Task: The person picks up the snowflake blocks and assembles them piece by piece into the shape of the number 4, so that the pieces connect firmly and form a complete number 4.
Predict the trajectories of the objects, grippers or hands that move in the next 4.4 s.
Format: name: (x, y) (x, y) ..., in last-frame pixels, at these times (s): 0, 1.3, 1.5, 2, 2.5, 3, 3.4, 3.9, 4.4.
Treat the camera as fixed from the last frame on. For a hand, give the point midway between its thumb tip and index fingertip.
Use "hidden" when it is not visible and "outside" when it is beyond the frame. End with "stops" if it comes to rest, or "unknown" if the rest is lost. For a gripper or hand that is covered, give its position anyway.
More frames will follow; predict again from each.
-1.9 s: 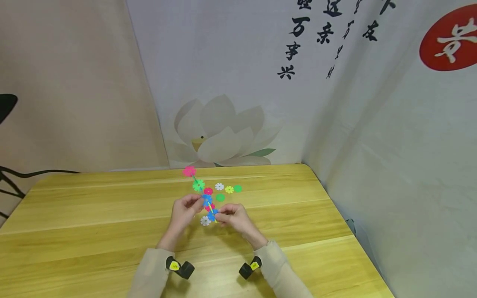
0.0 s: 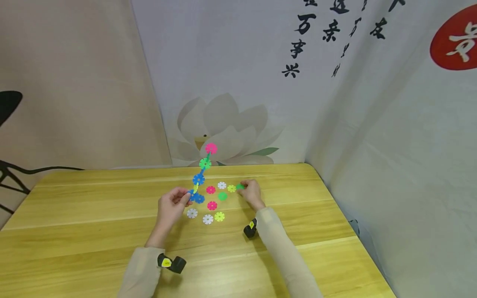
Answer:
multicolored snowflake block assembly: (198, 179) (199, 178) (201, 178) (207, 181) (210, 186) (209, 186) (207, 183) stops
green snowflake block: (241, 187) (227, 191) (216, 191) (206, 193) (206, 196) (203, 195) stops
right hand: (235, 187) (225, 190) (216, 191) (206, 193) (205, 196) (205, 197) (213, 194) (230, 188) (227, 187)

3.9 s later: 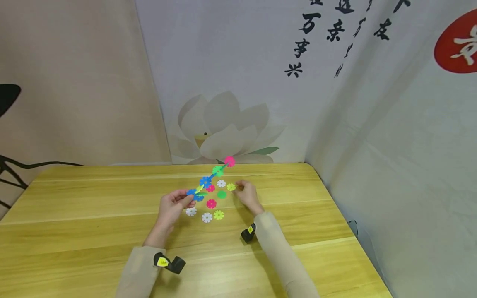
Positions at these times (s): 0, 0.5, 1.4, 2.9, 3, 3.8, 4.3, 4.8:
yellow snowflake block: (231, 187) (231, 186) (230, 189) (211, 197) (212, 196) (211, 196) (204, 190) (203, 188)
right hand: (230, 188) (227, 187) (226, 188) (210, 198) (209, 198) (209, 198) (213, 209) (214, 217)

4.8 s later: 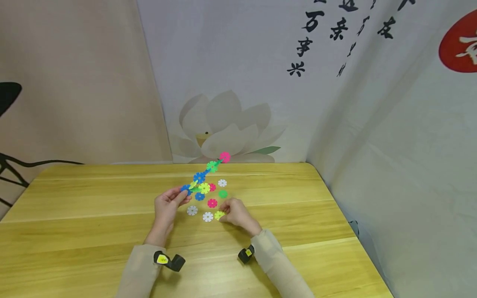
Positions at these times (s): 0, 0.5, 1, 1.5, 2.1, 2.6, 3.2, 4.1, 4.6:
multicolored snowflake block assembly: (199, 177) (200, 179) (201, 179) (203, 181) (204, 184) (203, 186) (200, 186) stops
green snowflake block: (196, 190) (196, 191) (197, 192) (199, 193) (201, 195) (200, 196) (195, 197) (189, 195) (188, 196)
yellow snowflake block: (204, 188) (204, 190) (206, 190) (207, 191) (209, 194) (208, 194) (204, 195) (198, 195) (197, 197)
yellow snowflake block: (219, 215) (222, 219) (220, 196) (216, 194) (217, 195) (215, 196) (212, 198) (206, 199) (204, 201)
left hand: (184, 189) (183, 192) (184, 192) (186, 193) (188, 196) (192, 198) (195, 197) (192, 197) (191, 199)
right hand: (215, 216) (219, 216) (218, 196) (214, 193) (214, 195) (213, 195) (210, 198) (204, 200) (201, 200)

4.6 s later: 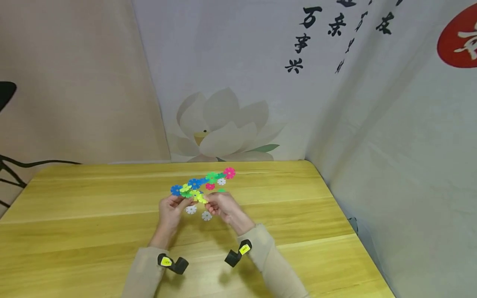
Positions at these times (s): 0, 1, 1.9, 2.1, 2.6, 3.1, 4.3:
multicolored snowflake block assembly: (195, 184) (186, 175) (187, 175) (186, 175) (188, 177) (188, 175) (191, 178)
yellow snowflake block: (195, 195) (191, 186) (191, 185) (191, 186) (193, 189) stops
yellow snowflake block: (202, 199) (200, 187) (199, 187) (199, 187) (201, 189) stops
green snowflake block: (221, 191) (221, 191) (223, 193) (222, 193) (215, 192) (209, 188) (212, 191)
left hand: (190, 197) (184, 190) (183, 189) (183, 189) (185, 192) (185, 190) (190, 191)
right hand: (200, 199) (223, 191) (220, 194) (219, 191) (213, 191) stops

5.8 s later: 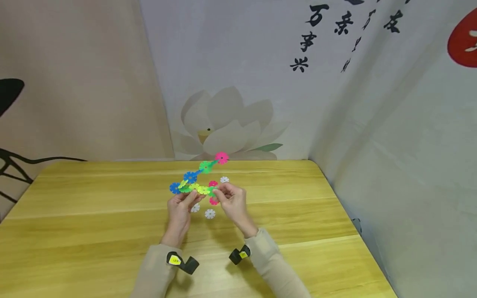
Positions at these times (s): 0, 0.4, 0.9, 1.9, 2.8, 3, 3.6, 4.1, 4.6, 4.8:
multicolored snowflake block assembly: (190, 177) (191, 174) (185, 173) (182, 171) (183, 173) (183, 173) (185, 174) (188, 176) (184, 173) (181, 172)
green snowflake block: (186, 190) (186, 188) (181, 187) (178, 185) (178, 186) (179, 187) (181, 188) (183, 188) (178, 186) (177, 185)
yellow snowflake block: (195, 188) (196, 185) (190, 184) (188, 182) (187, 183) (188, 183) (190, 184) (192, 186) (188, 183) (186, 182)
yellow snowflake block: (203, 190) (204, 187) (199, 185) (196, 184) (196, 184) (197, 185) (199, 186) (201, 187) (197, 184) (195, 183)
green snowflake block: (212, 192) (213, 188) (208, 185) (206, 183) (205, 183) (206, 184) (208, 185) (210, 188) (206, 184) (204, 182)
white snowflake block: (224, 180) (224, 180) (224, 180) (224, 180) (216, 183) (215, 184) (216, 186) (218, 188) (215, 184) (213, 182)
left hand: (194, 190) (193, 188) (188, 187) (184, 187) (185, 187) (186, 187) (187, 187) (190, 188) (186, 185) (184, 185)
right hand: (210, 190) (214, 182) (219, 176) (223, 183) (216, 185) stops

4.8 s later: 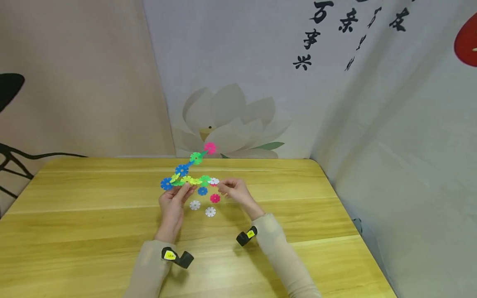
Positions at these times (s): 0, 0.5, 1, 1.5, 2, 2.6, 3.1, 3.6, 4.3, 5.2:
multicolored snowflake block assembly: (182, 170) (180, 169) (180, 168) (179, 169) (180, 169) (180, 169) (180, 169) (180, 167) (178, 167) (172, 168)
green snowflake block: (177, 183) (176, 183) (176, 182) (175, 183) (175, 183) (176, 182) (176, 182) (174, 180) (173, 180) (167, 180)
yellow snowflake block: (187, 180) (185, 179) (185, 178) (185, 179) (185, 179) (185, 179) (185, 179) (183, 179) (182, 180) (176, 181)
yellow snowflake block: (196, 181) (194, 180) (194, 180) (194, 180) (194, 180) (194, 180) (194, 181) (193, 181) (191, 181) (186, 182)
green snowflake block: (205, 180) (204, 179) (204, 179) (203, 179) (204, 180) (203, 180) (204, 180) (202, 181) (200, 182) (194, 182)
white snowflake block: (214, 180) (213, 179) (213, 179) (212, 179) (214, 180) (213, 180) (213, 181) (211, 182) (208, 185) (203, 184)
pink snowflake block: (215, 198) (214, 198) (216, 197) (223, 184) (224, 180) (224, 180) (223, 181) (221, 183) (217, 185) (213, 185)
left hand: (184, 183) (183, 183) (182, 183) (182, 183) (183, 183) (184, 182) (184, 182) (191, 184) (196, 185) (191, 184)
right hand: (214, 185) (209, 198) (211, 199) (219, 179) (222, 176) (223, 178) (222, 179) (220, 181) (216, 185) (211, 187)

